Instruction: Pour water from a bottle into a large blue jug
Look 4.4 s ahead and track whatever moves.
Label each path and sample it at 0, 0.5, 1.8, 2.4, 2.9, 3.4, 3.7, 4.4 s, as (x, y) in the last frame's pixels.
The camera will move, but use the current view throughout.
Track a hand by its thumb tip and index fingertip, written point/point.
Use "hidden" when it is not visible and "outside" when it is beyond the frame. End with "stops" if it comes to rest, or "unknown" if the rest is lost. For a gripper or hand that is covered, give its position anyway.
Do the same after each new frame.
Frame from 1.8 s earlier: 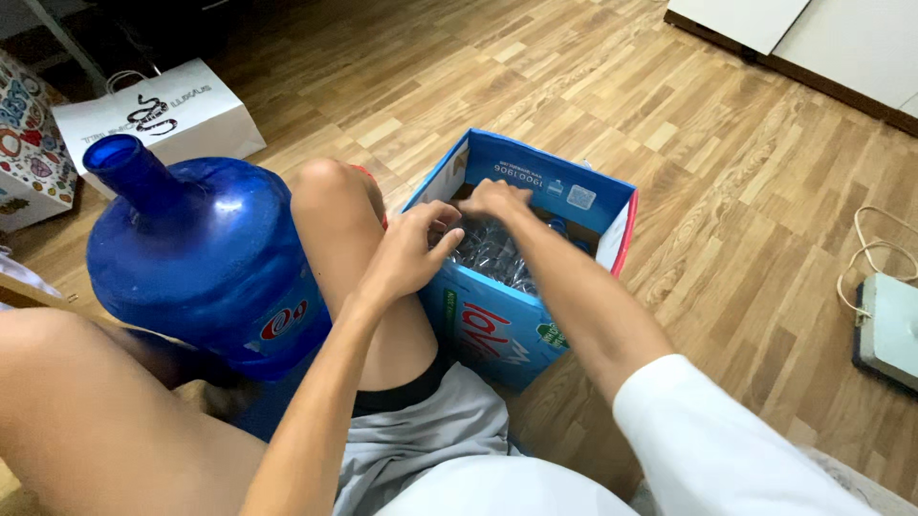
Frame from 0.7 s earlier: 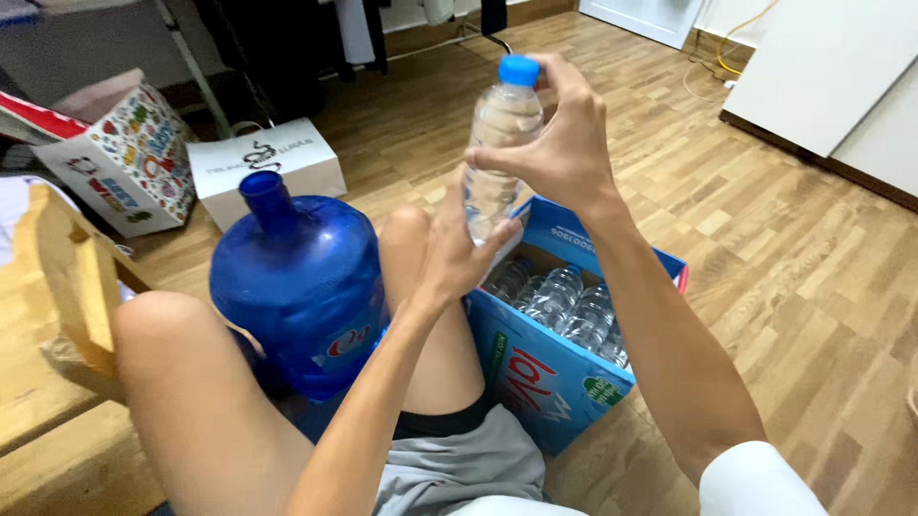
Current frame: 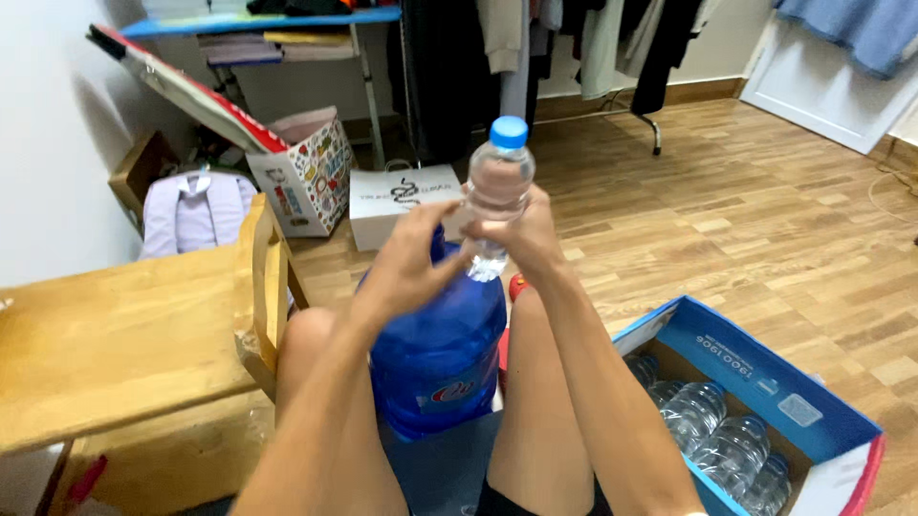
clear plastic water bottle: (496, 201) (487, 207) (508, 214) (496, 219) (481, 228) (474, 234) (476, 232) (486, 223)
blue bottle cap: (508, 132) (485, 156) (511, 159) (477, 144) hidden hidden hidden hidden
left hand: (471, 256)/(461, 201) (483, 163)/(490, 136) (504, 166)/(517, 150) (500, 135)/(466, 151) (358, 204)/(359, 204) (363, 214)/(365, 224) (370, 216)/(370, 231) (371, 216)/(372, 236)
right hand: (449, 231)/(470, 189) (457, 226)/(475, 192) (481, 227)/(502, 206) (474, 236)/(493, 215) (465, 247)/(478, 217) (467, 257)/(472, 220) (468, 255)/(471, 215) (480, 243)/(473, 201)

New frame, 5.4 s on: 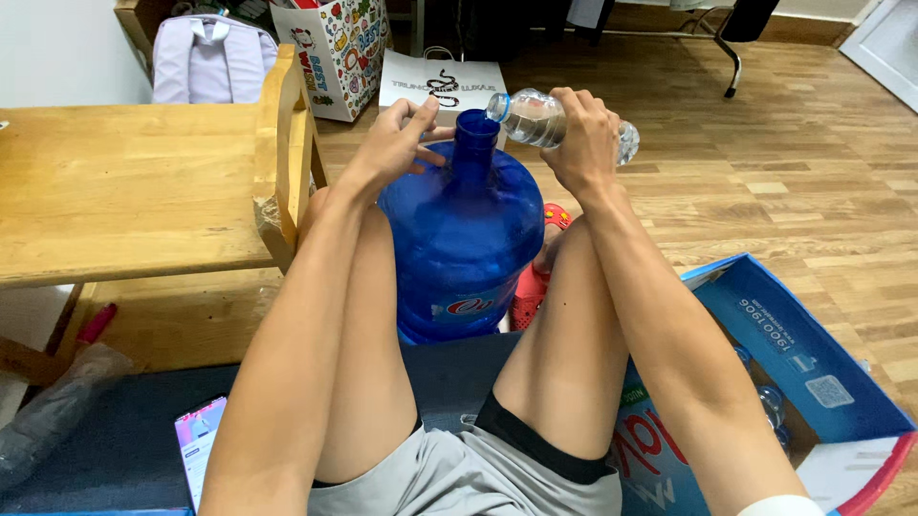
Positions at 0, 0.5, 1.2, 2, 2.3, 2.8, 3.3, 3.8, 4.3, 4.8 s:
clear plastic water bottle: (562, 125) (565, 121) (570, 114) stops
right hand: (549, 150)/(552, 97) (547, 150)/(550, 90) (558, 137)/(552, 88) (565, 138)/(550, 85) stops

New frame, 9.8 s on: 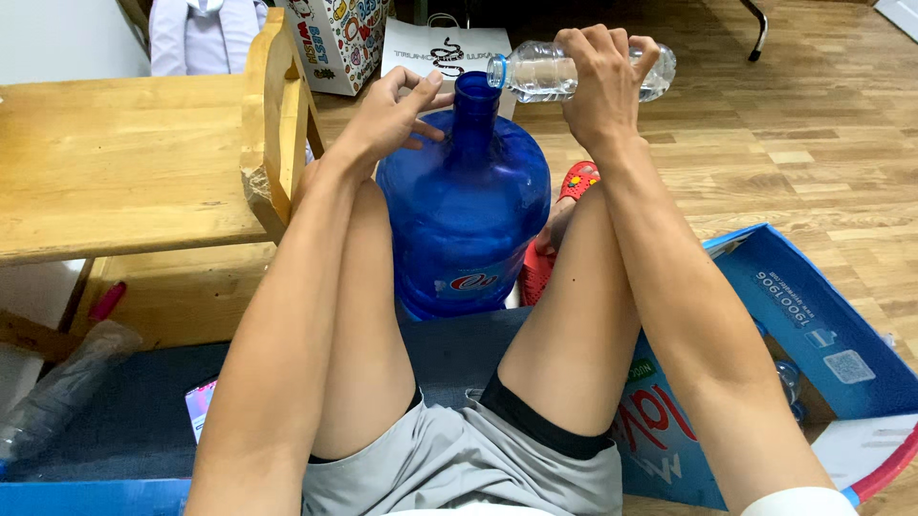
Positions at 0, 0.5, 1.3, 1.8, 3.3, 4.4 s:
clear plastic water bottle: (582, 70) (563, 79) (506, 139) (516, 163) (250, 204) outside
blue bottle cap: hidden (423, 59) (516, 34) (530, 50) outside hidden
left hand: (440, 72)/(424, 97) (442, 49)/(433, 62) (551, 42)/(542, 8) (565, 50)/(562, 63) outside outside
right hand: (587, 98)/(555, 47) (556, 110)/(560, 59) (452, 157)/(492, 102) (476, 186)/(499, 131) (256, 188)/(149, 182) unknown

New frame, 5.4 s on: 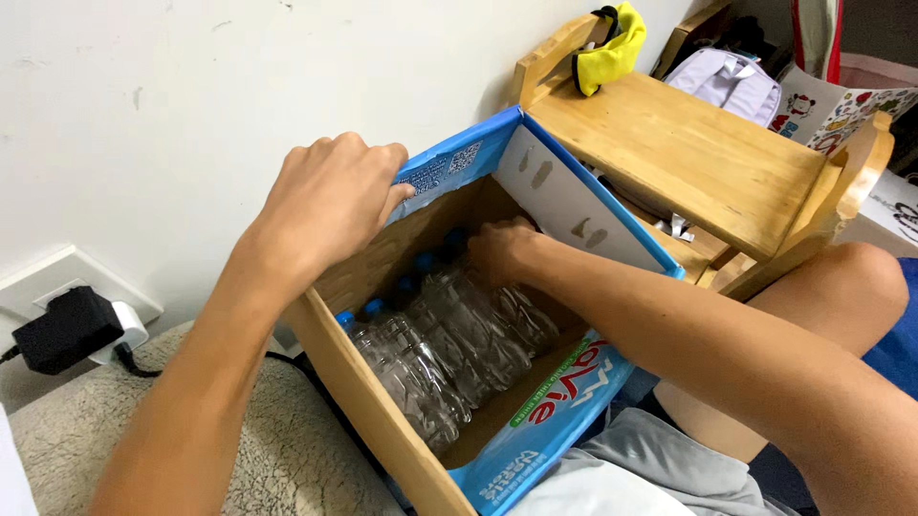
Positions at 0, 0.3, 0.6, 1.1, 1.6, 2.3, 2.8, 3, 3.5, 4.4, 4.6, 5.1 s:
blue LaVie cardboard box: (473, 315) (456, 304) (421, 287) (450, 283) hidden hidden hidden hidden hidden hidden hidden hidden
left hand: (396, 190)/(390, 170) (383, 186)/(376, 170) (362, 179)/(350, 163) (547, 203)/(550, 149) outside outside outside outside outside outside outside outside
right hand: (481, 276)/(491, 269) (450, 297)/(458, 274) (443, 261)/(452, 234) outside outside outside outside outside outside outside outside outside

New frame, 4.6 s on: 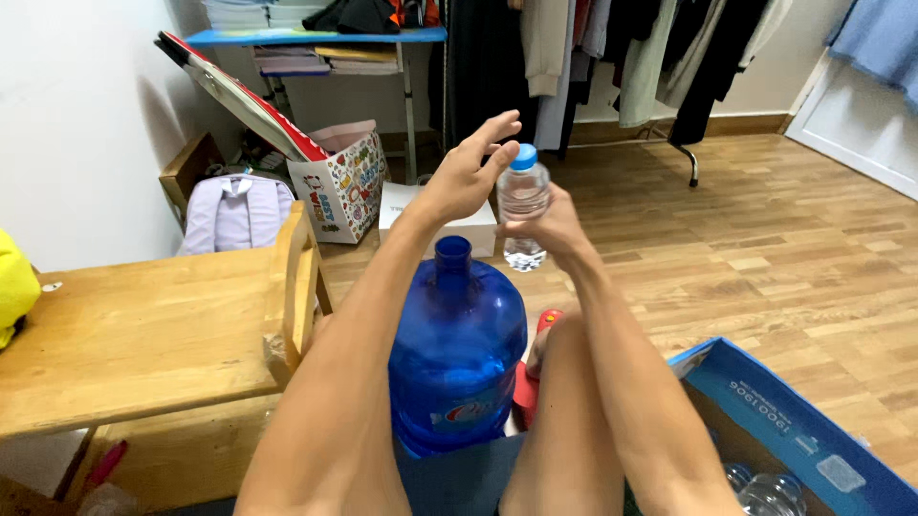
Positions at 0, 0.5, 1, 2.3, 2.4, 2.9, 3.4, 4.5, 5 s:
clear plastic water bottle: (524, 209) (521, 222) (519, 191) (515, 229) (515, 232) (511, 230) (512, 235) (507, 249) (521, 242)
blue bottle cap: (522, 155) (525, 171) (527, 127) (505, 172) (506, 174) (493, 181) (487, 173) (417, 216) (419, 216)
left hand: (516, 145)/(521, 112) (523, 170)/(536, 151) (535, 128)/(546, 116) (529, 171)/(498, 170) (527, 177)/(507, 168) (509, 181)/(499, 173) (508, 157)/(473, 176) (413, 190)/(423, 219) (413, 193)/(421, 215)
right hand: (495, 229)/(508, 191) (489, 242)/(506, 205) (497, 216)/(505, 183) (495, 248)/(502, 217) (494, 251)/(502, 222) (490, 252)/(500, 219) (490, 254)/(500, 223) (505, 277)/(506, 234) (510, 264)/(508, 224)

